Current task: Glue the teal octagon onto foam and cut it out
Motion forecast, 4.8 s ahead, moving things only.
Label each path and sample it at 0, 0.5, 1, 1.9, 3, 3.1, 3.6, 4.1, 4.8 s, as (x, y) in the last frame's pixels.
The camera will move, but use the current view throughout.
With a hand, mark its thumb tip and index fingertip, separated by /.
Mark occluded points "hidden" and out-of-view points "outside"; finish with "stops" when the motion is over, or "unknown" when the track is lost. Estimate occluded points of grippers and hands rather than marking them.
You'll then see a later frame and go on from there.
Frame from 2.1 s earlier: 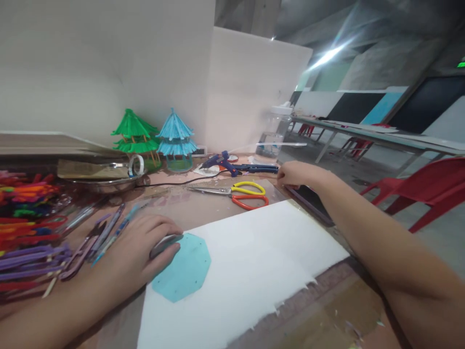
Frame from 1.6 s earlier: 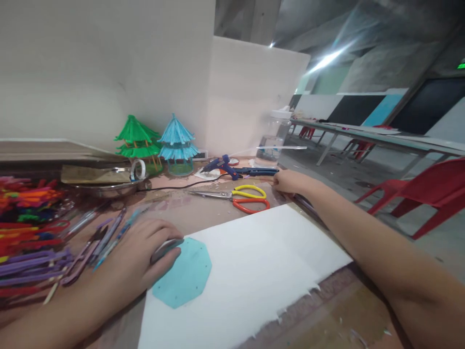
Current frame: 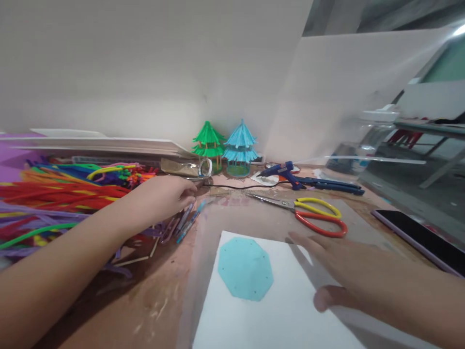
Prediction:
left hand: (194, 195)/(194, 198) (214, 286)/(236, 219) (245, 243)/(248, 240) (244, 226)/(234, 224) (252, 238)/(247, 227) (251, 237)/(249, 224) (250, 237)/(254, 229) (253, 226)/(248, 233) (250, 217)/(242, 224)

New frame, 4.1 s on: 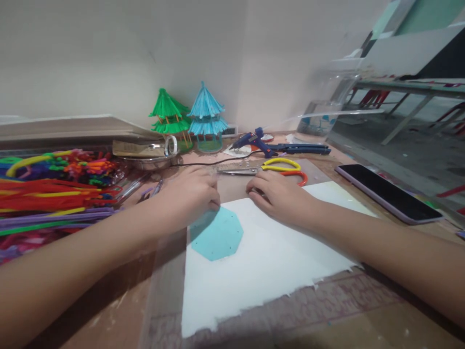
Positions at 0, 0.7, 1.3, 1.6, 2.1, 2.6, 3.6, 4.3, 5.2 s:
left hand: (217, 203)/(215, 210) (213, 194)/(208, 202) (212, 205)/(211, 208) (208, 194)/(205, 200) (214, 206)/(212, 209) (211, 204)/(212, 207) (218, 210)/(221, 215) (214, 184)/(201, 181) (220, 219)/(223, 216)

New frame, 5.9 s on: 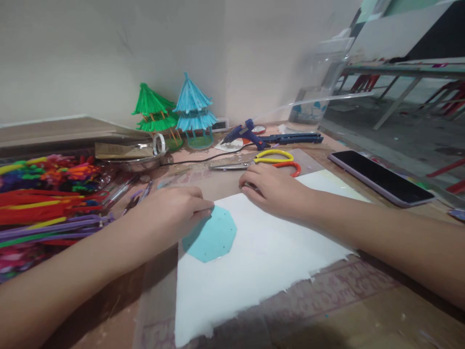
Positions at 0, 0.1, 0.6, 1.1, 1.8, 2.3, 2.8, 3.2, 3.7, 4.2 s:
left hand: (205, 210)/(205, 218) (204, 211)/(208, 216) (190, 190)/(185, 184) (184, 176)/(191, 182) (195, 198)/(206, 202) (206, 216)/(206, 223) (201, 205)/(196, 213) (203, 204)/(201, 208) (198, 197)/(192, 205) (206, 190)/(203, 186)

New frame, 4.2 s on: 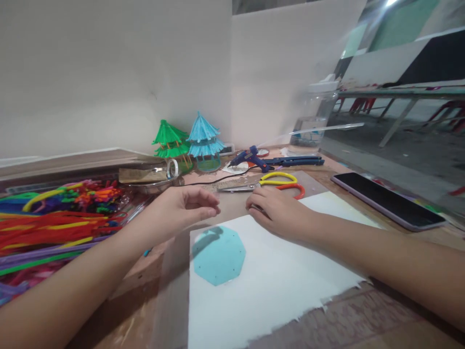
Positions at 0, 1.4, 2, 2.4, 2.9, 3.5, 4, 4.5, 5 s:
left hand: (220, 213)/(216, 209) (218, 243)/(224, 244) (221, 244)/(230, 247) (259, 287)/(249, 303) (232, 256)/(230, 249) (225, 258)/(214, 253) (216, 233)/(218, 240) (209, 222)/(205, 228) (212, 209)/(200, 213)

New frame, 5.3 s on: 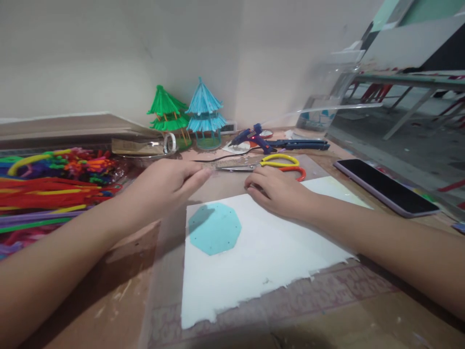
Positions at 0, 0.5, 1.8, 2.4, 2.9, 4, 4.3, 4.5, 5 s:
left hand: (208, 172)/(186, 188) (247, 340)/(288, 294) (209, 218)/(204, 212) (213, 214)/(210, 217) (212, 213)/(214, 213) (205, 213)/(202, 211) (209, 220)/(211, 208) (206, 216)/(211, 201) (203, 217)/(211, 211)

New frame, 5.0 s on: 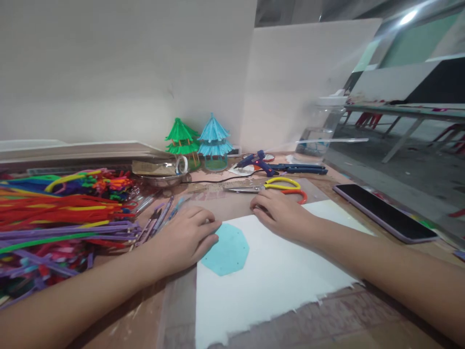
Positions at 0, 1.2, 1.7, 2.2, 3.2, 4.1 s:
left hand: (215, 235)/(222, 229) (215, 240)/(217, 223) (218, 239)/(225, 223) (216, 228)/(218, 224) (216, 219)/(219, 221) (216, 216)/(210, 216)

